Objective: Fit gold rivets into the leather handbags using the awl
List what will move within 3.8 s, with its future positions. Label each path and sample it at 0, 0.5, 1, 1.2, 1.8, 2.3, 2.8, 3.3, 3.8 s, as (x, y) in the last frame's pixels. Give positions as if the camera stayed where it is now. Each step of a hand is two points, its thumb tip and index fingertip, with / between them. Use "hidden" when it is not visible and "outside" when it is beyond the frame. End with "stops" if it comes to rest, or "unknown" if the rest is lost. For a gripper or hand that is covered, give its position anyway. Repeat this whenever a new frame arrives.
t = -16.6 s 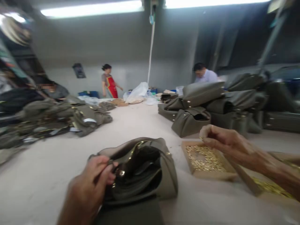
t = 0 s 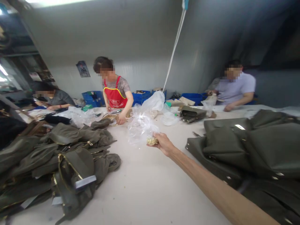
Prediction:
large clear plastic bag of gold fittings: (143, 131) (194, 162) hidden hidden hidden hidden hidden hidden hidden
right hand: (153, 133)/(152, 134) (216, 169)/(205, 169) unknown

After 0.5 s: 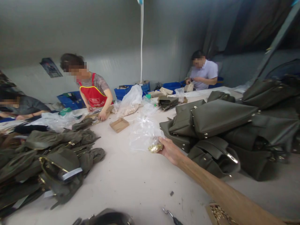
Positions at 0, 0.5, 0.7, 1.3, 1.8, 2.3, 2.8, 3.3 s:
large clear plastic bag of gold fittings: (146, 136) outside outside outside outside outside outside outside
right hand: (158, 136)/(154, 139) outside outside outside outside outside outside outside

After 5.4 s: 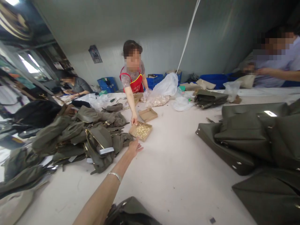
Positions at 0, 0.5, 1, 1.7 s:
cardboard tray of gold rivets: (141, 131) (164, 152) (206, 192) hidden

